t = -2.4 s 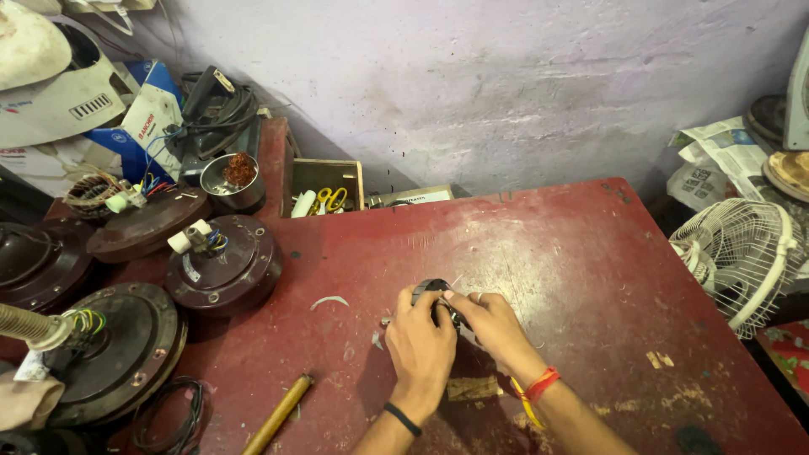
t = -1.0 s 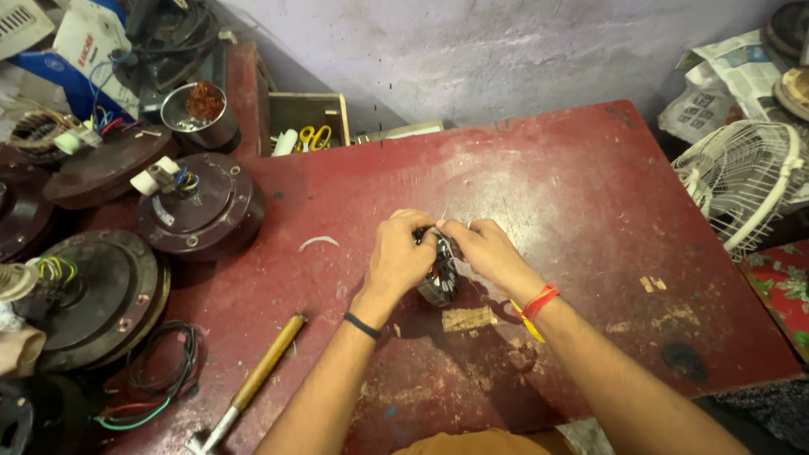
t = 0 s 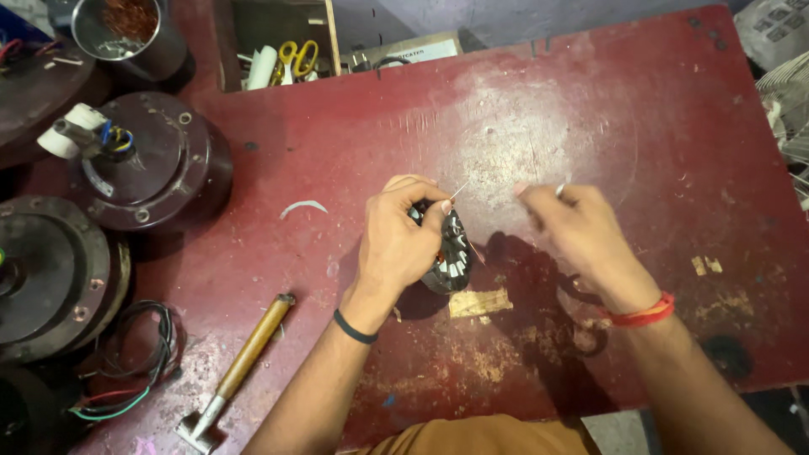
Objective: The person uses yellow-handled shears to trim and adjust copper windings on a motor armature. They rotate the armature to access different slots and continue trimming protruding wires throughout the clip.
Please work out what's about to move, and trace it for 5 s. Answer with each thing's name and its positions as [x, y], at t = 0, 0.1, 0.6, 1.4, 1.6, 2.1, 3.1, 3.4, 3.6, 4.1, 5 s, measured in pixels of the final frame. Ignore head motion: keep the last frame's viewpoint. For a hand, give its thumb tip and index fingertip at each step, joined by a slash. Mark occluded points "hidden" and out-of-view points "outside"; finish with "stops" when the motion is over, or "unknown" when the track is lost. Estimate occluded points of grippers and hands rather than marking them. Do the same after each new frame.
yellow-handled shears: [559, 296] [561, 293] [570, 278] [599, 211] [607, 190] [542, 157] [570, 322] [541, 337] [541, 339] [535, 341] [631, 214]
left hand: [444, 207]/[445, 199] [442, 208]/[445, 200] [441, 208]/[441, 203] [441, 211]/[444, 207] [441, 214]/[444, 209] [444, 216]/[443, 212] [445, 219]/[443, 211] [435, 228]/[442, 217] [441, 222]/[441, 214] [436, 229]/[444, 217] [440, 229]/[440, 226]
right hand: [518, 191]/[535, 229] [489, 210]/[519, 245] [460, 205]/[480, 243] [513, 174]/[536, 213] [498, 195]/[534, 189] [461, 218]/[491, 188] [464, 222]/[488, 260] [451, 222]/[473, 258] [456, 220]/[477, 258] [453, 217]/[465, 257] [523, 206]/[555, 213]

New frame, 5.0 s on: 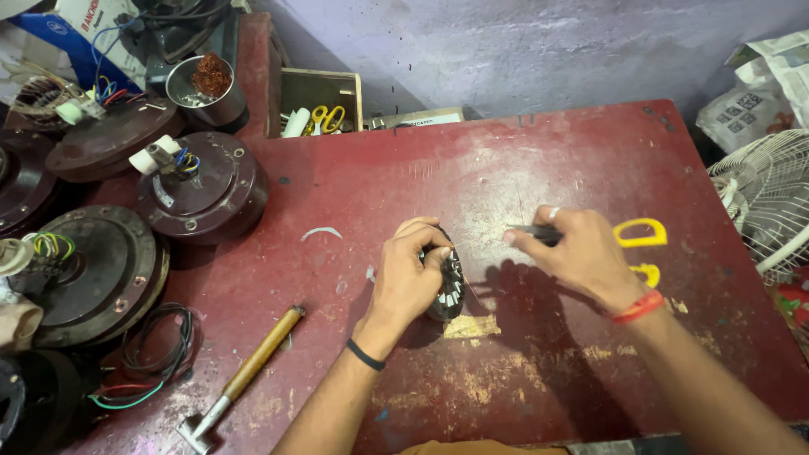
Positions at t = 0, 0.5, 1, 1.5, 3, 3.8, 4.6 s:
yellow-handled shears: [602, 246] [535, 232] [550, 228] [556, 297] [559, 188] [533, 187] [514, 162]
right hand: [513, 237]/[541, 245] [456, 256]/[490, 242] [475, 251]/[499, 244] [461, 262]/[494, 283] [482, 247]/[509, 222] [468, 262]/[492, 240] [465, 250]/[478, 219]

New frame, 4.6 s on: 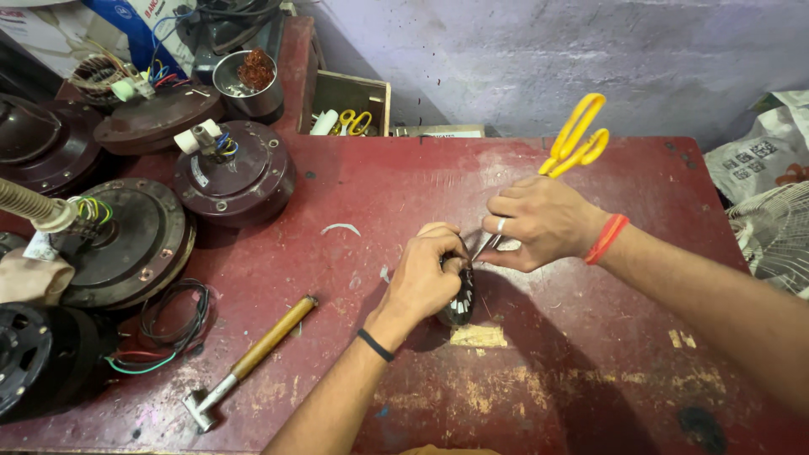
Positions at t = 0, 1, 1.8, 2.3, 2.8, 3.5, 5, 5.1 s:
yellow-handled shears: [544, 177] [532, 183] [628, 241] [571, 321] [578, 328] [579, 331] [605, 341] [605, 341]
left hand: [454, 262]/[460, 257] [455, 262]/[459, 259] [458, 257]/[461, 257] [465, 258]/[469, 254] [464, 265]/[460, 250] [460, 269]/[461, 244] [444, 268]/[442, 243] [445, 267]/[445, 242]
right hand: [484, 260]/[501, 230] [481, 267]/[493, 242] [534, 242]/[568, 251] [479, 265]/[501, 293] [482, 268]/[507, 299] [480, 263]/[501, 294] [468, 275]/[467, 260] [468, 274]/[468, 260]

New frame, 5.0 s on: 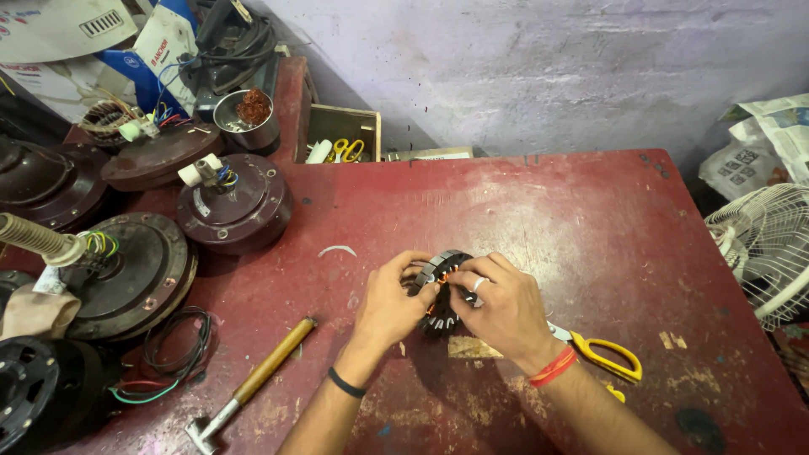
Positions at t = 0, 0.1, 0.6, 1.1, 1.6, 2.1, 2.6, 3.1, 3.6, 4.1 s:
black motor armature with copper windings: [441, 292] [442, 292] [450, 289] [456, 285] stops
left hand: [433, 287]/[430, 263] [434, 285]/[433, 261] [447, 273]/[459, 248] [453, 273]/[459, 260] [456, 272]/[461, 259] [462, 276]/[460, 266] stops
right hand: [455, 291]/[453, 277] [455, 290]/[454, 277] [463, 283]/[470, 272] [490, 272]/[496, 265] [472, 289]/[476, 279] [476, 280]/[480, 273] [478, 275]/[481, 267] [473, 281]/[478, 273] [476, 285]/[480, 278] [480, 288]/[484, 281]

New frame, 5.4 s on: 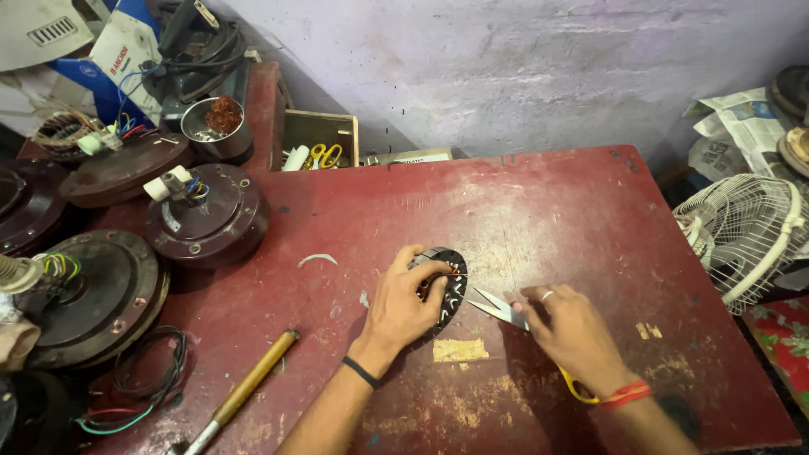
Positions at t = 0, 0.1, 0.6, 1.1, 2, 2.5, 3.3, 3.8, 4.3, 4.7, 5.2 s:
yellow-handled shears: [541, 334] [545, 329] [551, 332] [546, 329] [532, 370] [569, 347] [532, 245] [521, 240] [535, 249] [552, 245] [522, 238]
right hand: [521, 302]/[528, 292] [510, 301]/[518, 294] [489, 320]/[489, 307] [482, 348]/[475, 327] [489, 336]/[487, 319] [509, 310]/[507, 301] [455, 286]/[474, 272] [453, 292]/[465, 276] [468, 306]/[485, 293] [472, 292]/[493, 274] [451, 293]/[462, 276]

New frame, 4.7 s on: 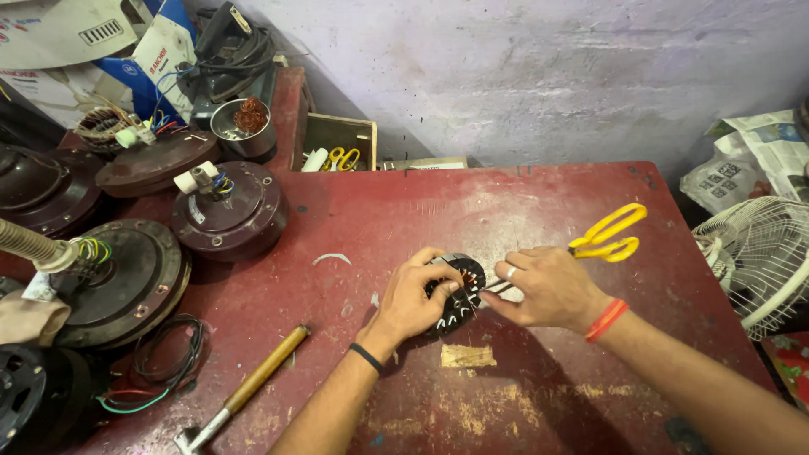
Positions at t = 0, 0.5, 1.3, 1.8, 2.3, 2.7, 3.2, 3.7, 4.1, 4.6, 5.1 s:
yellow-handled shears: [569, 254] [539, 246] [586, 261] [544, 244] [560, 253] [591, 260] [543, 236] [538, 238] [562, 249] [567, 327] [540, 323]
right hand: [485, 297]/[507, 281] [464, 296]/[476, 280] [502, 304]/[531, 295] [467, 298]/[483, 279] [480, 308]/[504, 297] [509, 309]/[539, 300] [468, 295]/[487, 276] [468, 295]/[486, 280] [487, 310]/[517, 299] [494, 298]/[518, 309] [466, 279]/[491, 301]

